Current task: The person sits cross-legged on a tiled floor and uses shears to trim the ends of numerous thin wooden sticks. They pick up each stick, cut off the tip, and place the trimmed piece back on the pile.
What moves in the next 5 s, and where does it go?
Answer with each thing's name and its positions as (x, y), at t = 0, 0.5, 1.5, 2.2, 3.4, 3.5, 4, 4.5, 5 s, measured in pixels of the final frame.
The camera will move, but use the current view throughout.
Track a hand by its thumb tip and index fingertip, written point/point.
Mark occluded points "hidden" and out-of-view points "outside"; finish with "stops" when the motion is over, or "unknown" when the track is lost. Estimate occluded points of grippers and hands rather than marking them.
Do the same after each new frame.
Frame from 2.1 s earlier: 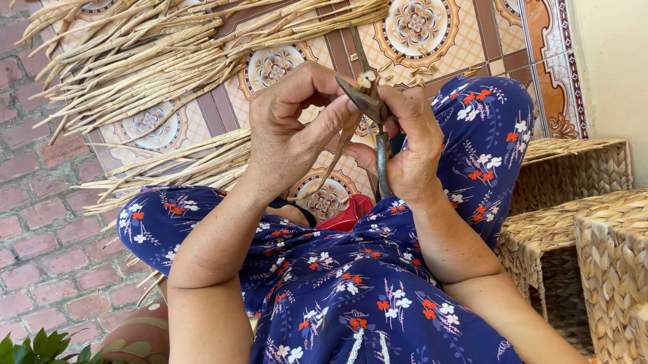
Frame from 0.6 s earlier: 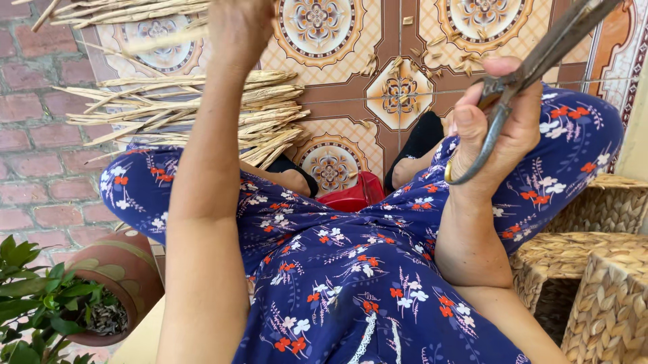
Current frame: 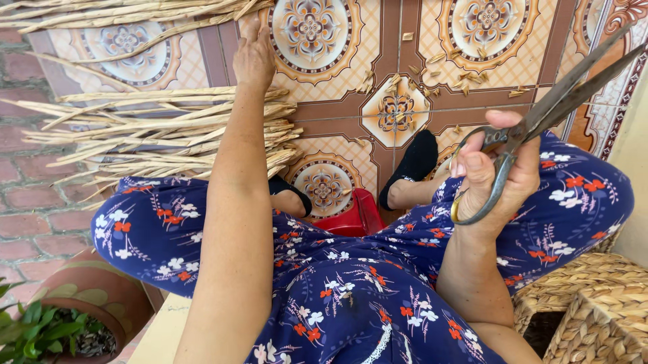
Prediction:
large metal shears: (518, 133) (498, 123) (506, 165) (489, 173) (488, 188) (484, 184) (515, 173) (525, 168) (545, 139)
thin dried tan stick: (142, 51) (164, 56) (488, 187) (474, 206) (466, 212) (464, 211) (353, 130) hidden hidden
left hand: (276, 40)/(269, 16) (278, 27)/(268, 22) (510, 146)/(526, 122) (497, 180)/(501, 161) (498, 187)/(499, 167) (498, 185)/(499, 163) (385, 90)/(379, 108) unknown
right hand: (470, 151)/(493, 124) (455, 139)/(476, 115) (437, 193)/(521, 150) (426, 201)/(504, 152) (424, 208)/(497, 159) (424, 204)/(496, 159) (462, 189)/(496, 150) (478, 187)/(502, 147) (517, 169)/(512, 131)

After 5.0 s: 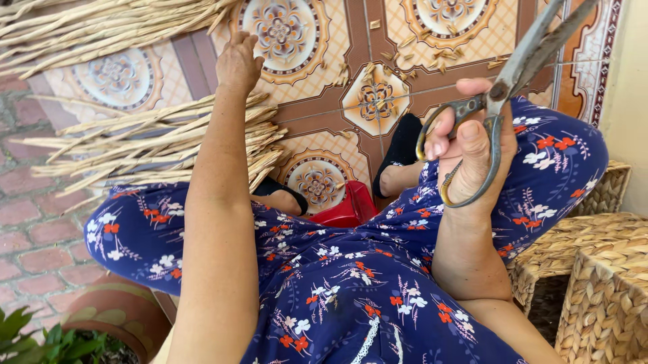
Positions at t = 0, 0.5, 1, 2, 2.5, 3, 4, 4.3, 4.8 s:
large metal shears: (496, 94) (480, 79) (475, 79) (436, 81) (403, 76) (374, 105) (471, 125) (482, 123) (469, 119)
thin dried tan stick: hidden hidden (219, 53) (310, 120) (358, 81) (312, 68) (378, 161) (392, 161) (390, 170)
thin dried tan stick: hidden hidden (280, 13) (295, 148) stops
thin dried tan stick: hidden hidden (281, 17) (299, 147) stops
left hand: (268, 55)/(260, 29) (277, 17)/outside (269, 21)/(265, 13) (339, 109)/(333, 108) (361, 172)/(353, 162) (233, 3)/outside (386, 134)/(389, 114) (395, 142)/(392, 129) (397, 146)/(403, 122)
right hand: (471, 128)/(467, 93) (461, 106)/(454, 82) (455, 106)/(449, 80) (409, 89)/(416, 66) (373, 93)/(387, 70) (340, 141)/(356, 107) (411, 149)/(447, 109) (421, 141)/(460, 108) (413, 137)/(448, 110)

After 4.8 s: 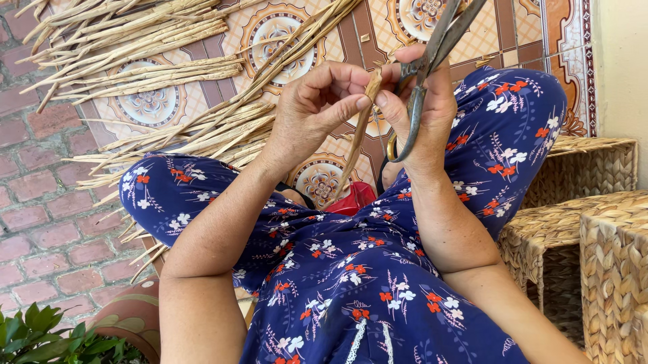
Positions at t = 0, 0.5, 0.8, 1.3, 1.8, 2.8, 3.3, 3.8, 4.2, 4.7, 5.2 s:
large metal shears: (423, 69) (422, 79) (388, 83) (358, 93) (362, 92) (394, 75) (413, 67) (421, 54) (415, 51) (419, 36) (392, 61)
thin dried tan stick: (361, 126) (365, 128) (352, 99) (344, 111) (348, 105) hidden hidden hidden hidden hidden hidden
thin dried tan stick: (258, 81) (258, 81) (258, 81) (258, 81) (258, 81) (258, 81) (258, 81) (258, 81) outside outside outside
left hand: (362, 99)/(366, 80) (363, 100)/(363, 94) (336, 73)/(336, 69) (324, 72)/(326, 65) (333, 63)/(335, 62) unknown
right hand: (377, 93)/(404, 63) (374, 97)/(404, 68) (350, 113)/(379, 59) (331, 134)/(357, 79) (331, 127)/(360, 77) (361, 104)/(379, 79) (384, 92)/(395, 72) (392, 73)/(402, 56) (390, 69)/(397, 55) (387, 59)/(402, 40) (364, 82)/(381, 52)

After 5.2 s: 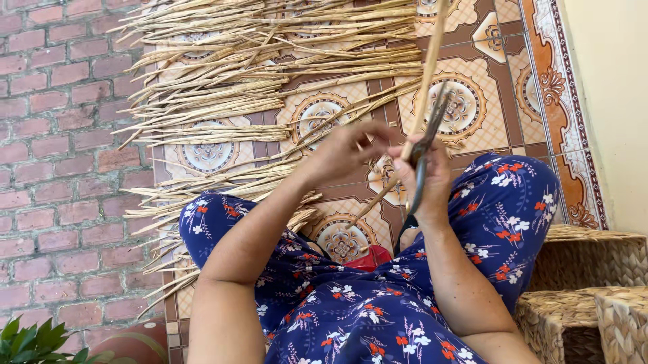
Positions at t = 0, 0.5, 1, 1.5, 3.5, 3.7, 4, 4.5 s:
large metal shears: (420, 150) (360, 194) (385, 175) (413, 158) (459, 153) (460, 150) (465, 145) (447, 136)
thin dried tan stick: (417, 121) (333, 105) (335, 129) (392, 167) hidden hidden hidden hidden
thin dried tan stick: (329, 128) (329, 128) (329, 128) (329, 128) (329, 128) (329, 128) (329, 128) (326, 107)
left hand: (386, 146)/(394, 132) (310, 64)/(327, 46) (327, 92)/(329, 86) (394, 151)/(396, 143) unknown
right hand: (397, 162)/(412, 142) (350, 201)/(349, 182) (359, 197)/(378, 155) (379, 188)/(414, 148) (436, 169)/(444, 152) (438, 168)/(446, 151) (444, 163)/(447, 149) (430, 148)/(432, 139)

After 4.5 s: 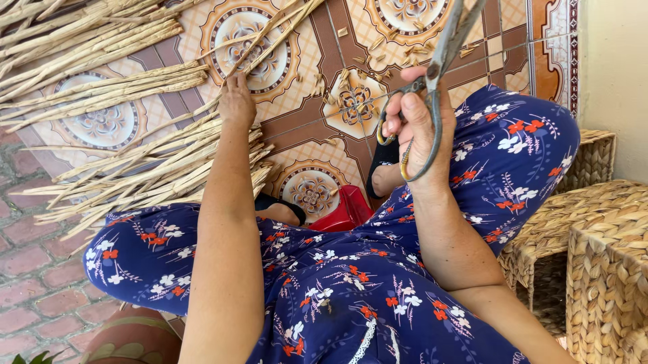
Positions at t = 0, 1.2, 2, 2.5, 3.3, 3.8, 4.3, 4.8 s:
large metal shears: (432, 73) (373, 113) (383, 142) (392, 147) (391, 149) (389, 152) (443, 132) (441, 124)
thin dried tan stick: (246, 71) (448, 313) (362, 197) (391, 195) (374, 206) (367, 198) hidden hidden
left hand: (251, 91)/(241, 66) (317, 83)/(323, 48) (340, 130)/(343, 110) (376, 155)/(374, 132) (380, 162)/(376, 149) (381, 157)/(375, 142) outside unknown
right hand: (411, 97)/(409, 74) (341, 144)/(355, 111) (343, 182)/(376, 118) (352, 185)/(394, 125) (348, 188)/(386, 132) (350, 175)/(381, 130) (398, 163)/(419, 120) (406, 155)/(417, 115)

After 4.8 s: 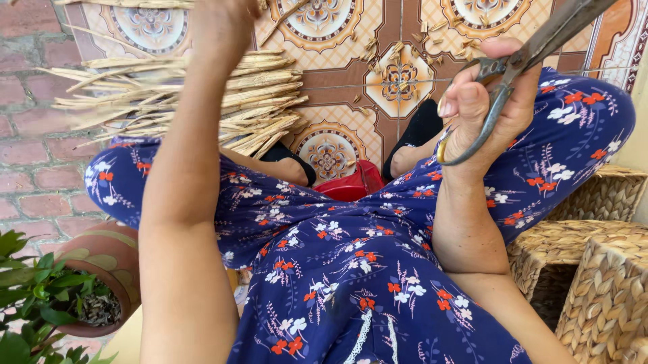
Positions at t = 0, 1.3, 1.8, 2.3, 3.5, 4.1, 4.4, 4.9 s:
large metal shears: (514, 63) (494, 32) (443, 25) (367, 87) (528, 61) (513, 68) (501, 77) (424, 67)
thin dried tan stick: hidden outside (417, 32) outside (438, 63) (413, 63) (387, 49) (368, 41)
thin dried tan stick: (286, 15) outside (479, 3) hidden (562, 113) (526, 120) (566, 123) (506, 126)
right hand: (470, 86)/(488, 57) (465, 45)/(469, 34) (427, 33)/(424, 23) (351, 94)/(362, 60) (452, 74)/(502, 46) (443, 80)/(489, 54) (435, 87)/(483, 54) (371, 102)/(433, 50)

